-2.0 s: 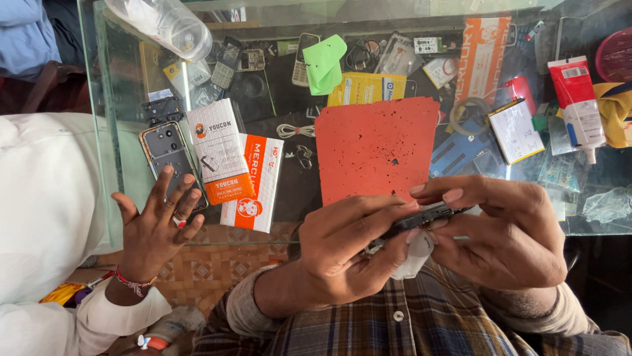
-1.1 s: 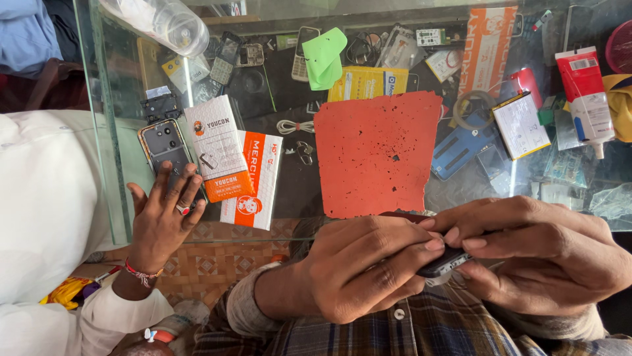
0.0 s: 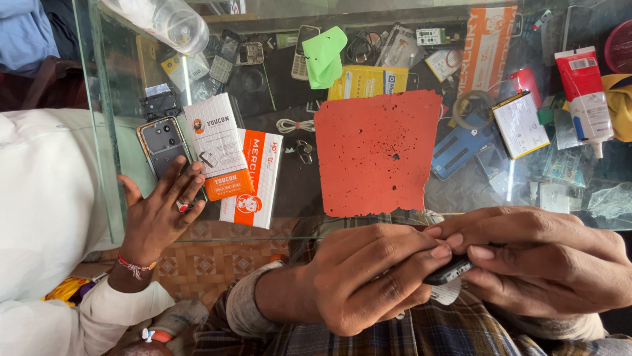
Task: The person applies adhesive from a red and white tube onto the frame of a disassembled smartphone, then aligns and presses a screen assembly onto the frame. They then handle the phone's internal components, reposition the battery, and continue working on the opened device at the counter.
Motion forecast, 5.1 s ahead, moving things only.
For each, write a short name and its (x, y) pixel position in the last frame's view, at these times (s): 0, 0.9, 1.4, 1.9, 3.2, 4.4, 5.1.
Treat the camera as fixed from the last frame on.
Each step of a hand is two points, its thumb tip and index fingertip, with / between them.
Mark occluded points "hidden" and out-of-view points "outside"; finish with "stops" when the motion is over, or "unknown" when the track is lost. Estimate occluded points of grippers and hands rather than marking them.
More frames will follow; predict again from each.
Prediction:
disassembled smartphone: (446, 267) (453, 269) (448, 253) (446, 251) (447, 267) (391, 137) (389, 184)
left hand: (438, 272)/(440, 244) (440, 270)/(449, 245) (430, 270)/(438, 243) (425, 261)/(427, 226) (436, 273)/(438, 245) (328, 125)/(340, 110) (384, 184)/(380, 147)
right hand: (465, 267)/(482, 245) (477, 278)/(487, 252) (459, 285)/(481, 266) (447, 287)/(457, 263) (465, 270)/(476, 243) (436, 148)/(452, 101) (415, 178)/(427, 166)

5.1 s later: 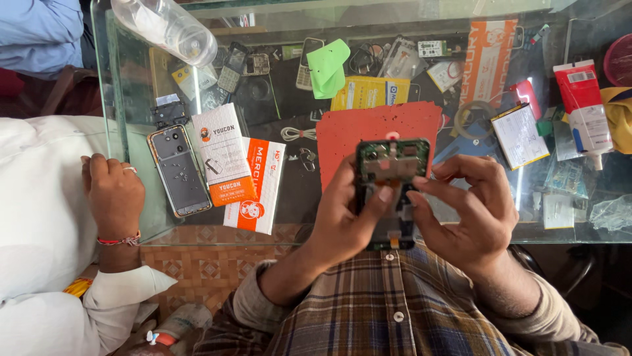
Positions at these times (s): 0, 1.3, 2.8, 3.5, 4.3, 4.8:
disassembled smartphone: (389, 193) (435, 247) (434, 238) (440, 228) (455, 252) (448, 237)
left hand: (384, 192)/(381, 156) (411, 265)/(422, 239) (411, 254)/(414, 225) (409, 248)/(419, 209) (403, 259)/(425, 229) (411, 252)/(425, 214)
right hand: (415, 187)/(426, 175) (436, 251)/(456, 221) (430, 241)/(446, 219) (424, 244)/(444, 211) (439, 268)/(454, 229) (425, 244)/(451, 208)

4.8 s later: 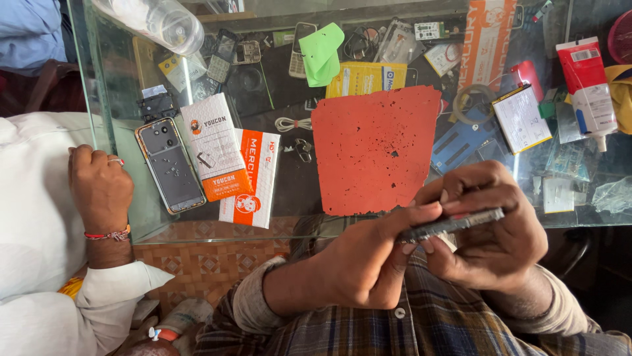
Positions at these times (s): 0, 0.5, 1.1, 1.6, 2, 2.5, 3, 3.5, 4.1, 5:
disassembled smartphone: (450, 225) (373, 177) (374, 138) (369, 171) (376, 167) (376, 161) (383, 167) (390, 175) (399, 187) (400, 186)
left hand: (412, 241)/(426, 202) (357, 158)/(356, 132) (327, 149)/(327, 124) (349, 183)/(325, 156) (388, 151)/(382, 135) (384, 149)/(379, 132) (393, 170)/(386, 156) (392, 181)/(383, 166) (391, 194)/(390, 181) (389, 194)/(393, 179)
right hand: (426, 232)/(453, 195) (418, 205)/(421, 141) (386, 182)/(404, 121) (401, 192)/(377, 133) (418, 161)/(422, 154) (408, 154)/(415, 149) (407, 165)/(414, 163) (403, 176)/(420, 169) (410, 188)/(417, 172) (414, 191)/(417, 176)

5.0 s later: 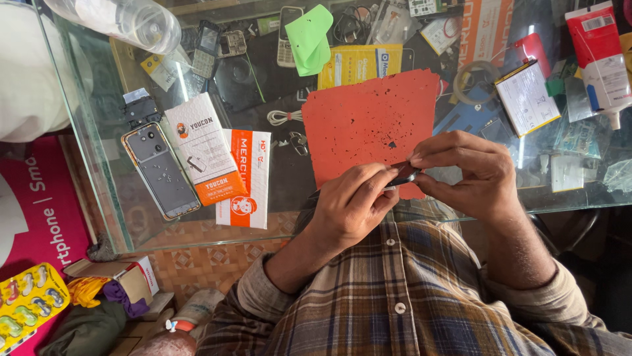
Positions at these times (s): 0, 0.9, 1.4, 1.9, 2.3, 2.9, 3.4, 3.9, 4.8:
disassembled smartphone: (400, 175) (392, 171) (372, 146) (371, 138) (376, 139) (369, 136) stops
left hand: (389, 184)/(392, 169) (383, 177)/(382, 162) (368, 134)/(365, 122) (363, 126)/(365, 113) (375, 130)/(371, 116) (362, 125)/(361, 116) (366, 141)/(359, 111) (367, 138)/(357, 108) (381, 138)/(367, 116)
right hand: (416, 180)/(418, 164) (403, 169)/(412, 153) (396, 155)/(404, 109) (400, 121)/(404, 108) (394, 122)/(402, 117) (389, 123)/(394, 119) (385, 143)/(394, 141) (388, 144)/(395, 144) (392, 144)/(398, 146)

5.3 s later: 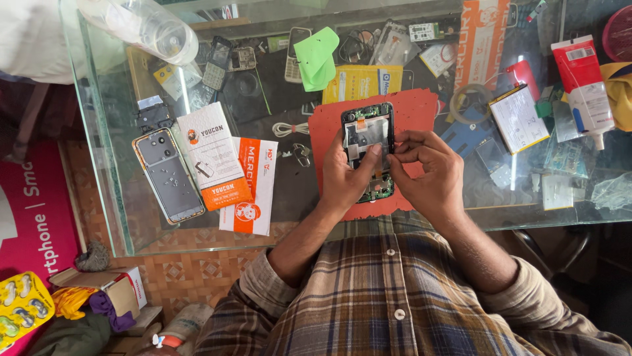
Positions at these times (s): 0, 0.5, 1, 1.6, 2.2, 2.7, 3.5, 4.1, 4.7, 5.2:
disassembled smartphone: (369, 152) (368, 152) (376, 157) (378, 170) (379, 147) (379, 142) (380, 140) (380, 138) (375, 143) (369, 144)
white phone battery with yellow edges: (518, 119) (518, 119) (518, 119) (518, 119) (518, 119) (518, 119) (518, 119) (518, 119) (518, 119) (504, 119)
left hand: (376, 147)/(369, 128) (379, 149)/(368, 128) (386, 154)/(379, 140) (381, 173)/(376, 124) (333, 160)/(318, 138) (352, 174)/(341, 146) (358, 170)/(354, 152) (360, 169)/(354, 154) (356, 170)/(344, 153) (352, 174)/(338, 151)
right hand: (393, 159)/(396, 158) (392, 159)/(399, 145) (393, 146)/(405, 135) (413, 150)/(410, 124) (410, 165)/(426, 121) (421, 150)/(431, 113) (383, 171)/(373, 153) (374, 165)/(366, 149) (471, 137)/(500, 114) (488, 136)/(524, 115)

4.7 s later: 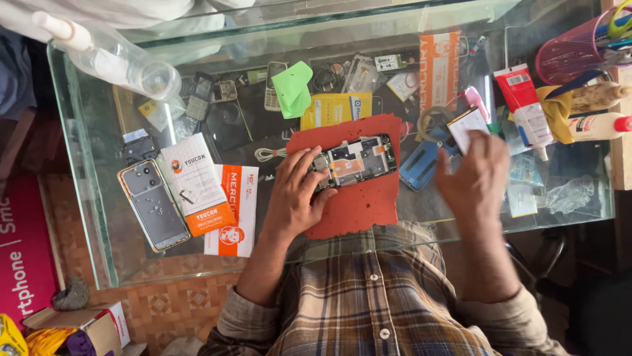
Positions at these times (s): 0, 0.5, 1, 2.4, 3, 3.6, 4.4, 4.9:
disassembled smartphone: (353, 163) (347, 164) (351, 170) (357, 175) stops
white phone battery with yellow edges: (468, 130) (464, 137) (405, 160) (362, 173) (361, 172) (364, 177) stops
left hand: (337, 190)/(324, 174) (333, 193)/(319, 173) (332, 192)/(325, 167) (338, 196)/(332, 171) (332, 197)/(350, 177) (340, 196)/(348, 173) (337, 199)/(348, 181) (336, 201)/(346, 183)
right hand: (440, 153)/(463, 132) (456, 152)/(486, 132) (423, 154)/(421, 136) (383, 170)/(379, 154) (381, 175)/(372, 160) (344, 158)/(351, 148) (341, 168)/(350, 155) (341, 176)/(348, 153)

